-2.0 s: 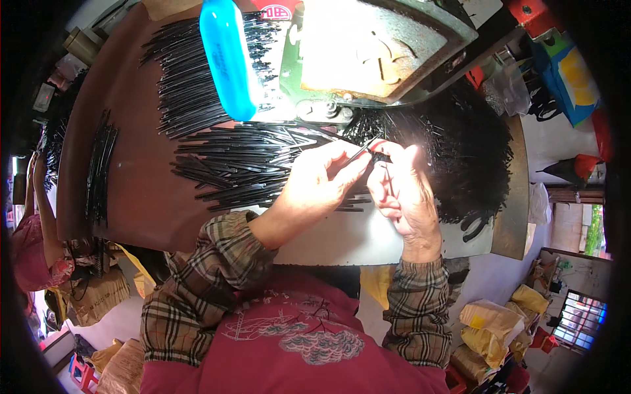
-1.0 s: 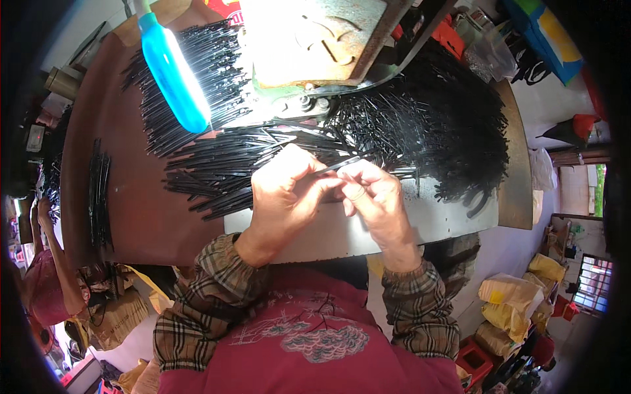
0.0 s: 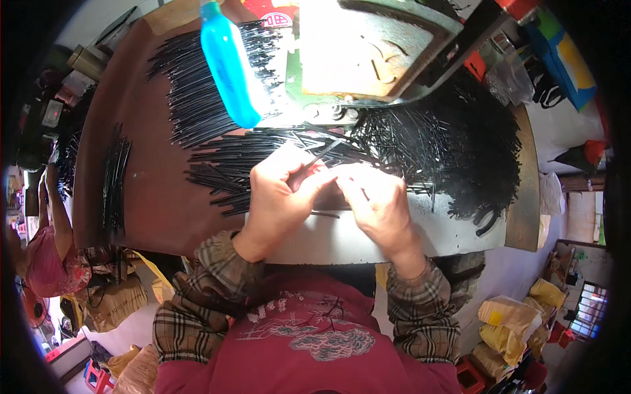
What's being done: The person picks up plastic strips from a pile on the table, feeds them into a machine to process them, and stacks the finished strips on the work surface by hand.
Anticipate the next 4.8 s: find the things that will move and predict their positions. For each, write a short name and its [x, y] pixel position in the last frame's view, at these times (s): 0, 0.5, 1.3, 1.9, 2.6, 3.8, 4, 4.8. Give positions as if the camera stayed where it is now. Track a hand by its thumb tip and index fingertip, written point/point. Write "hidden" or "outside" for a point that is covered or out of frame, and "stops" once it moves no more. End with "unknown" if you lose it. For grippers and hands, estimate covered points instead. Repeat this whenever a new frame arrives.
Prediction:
black plastic strip: [317, 159] [311, 127] [322, 120] [326, 114] [320, 123] hidden hidden hidden
black plastic strip: hidden hidden hidden hidden hidden [353, 166] [352, 168] [357, 144]
left hand: [325, 173]/[317, 175] [306, 135]/[309, 124] [315, 132]/[314, 119] [305, 129]/[320, 111] [323, 131]/[321, 122] [256, 129]/[261, 122] [252, 127]/[257, 121] [309, 131]/[314, 124]
right hand: [344, 181]/[342, 175] [340, 141]/[336, 132] [349, 130]/[346, 123] [356, 121]/[353, 115] [352, 133]/[346, 128] [350, 156]/[345, 153] [347, 156]/[339, 153] [347, 140]/[336, 138]

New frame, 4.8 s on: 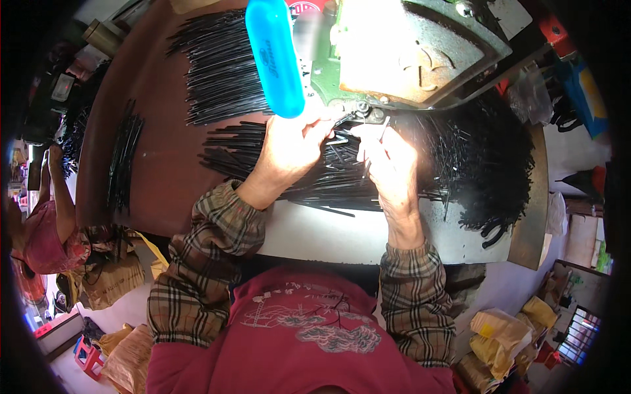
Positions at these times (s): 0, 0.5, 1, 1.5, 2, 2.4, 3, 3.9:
black plastic strip: [378, 144] [375, 144] [374, 144] [373, 151] [369, 152] [358, 122] [357, 123] hidden
black plastic strip: [337, 124] [342, 119] [352, 113] [359, 110] [345, 118] hidden hidden hidden
left hand: [330, 125]/[335, 118] [334, 129]/[335, 118] [332, 135]/[351, 110] [346, 142]/[352, 109] [331, 135]/[343, 115] [339, 115]/[344, 94] [340, 111]/[341, 115] [343, 97]/[348, 103]
right hand: [368, 139]/[358, 135] [368, 133]/[358, 130] [375, 125]/[365, 124] [374, 123]/[365, 126] [380, 128]/[372, 127] [389, 121]/[386, 118] [391, 122]/[389, 122] [400, 112]/[398, 109]

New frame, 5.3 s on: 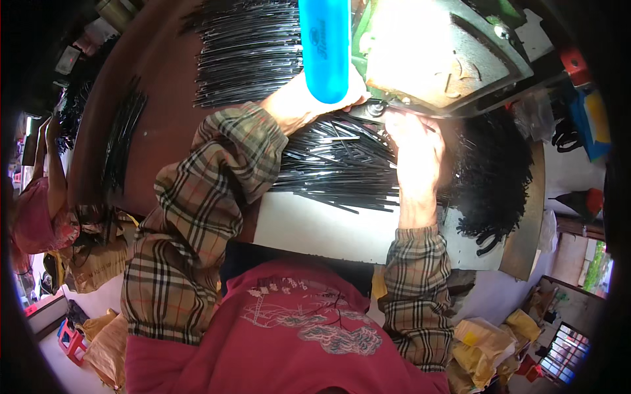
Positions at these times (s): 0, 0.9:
left hand: [357, 94]/[364, 96] [332, 149]/[343, 140]
right hand: [412, 116]/[410, 112] [465, 216]/[468, 214]

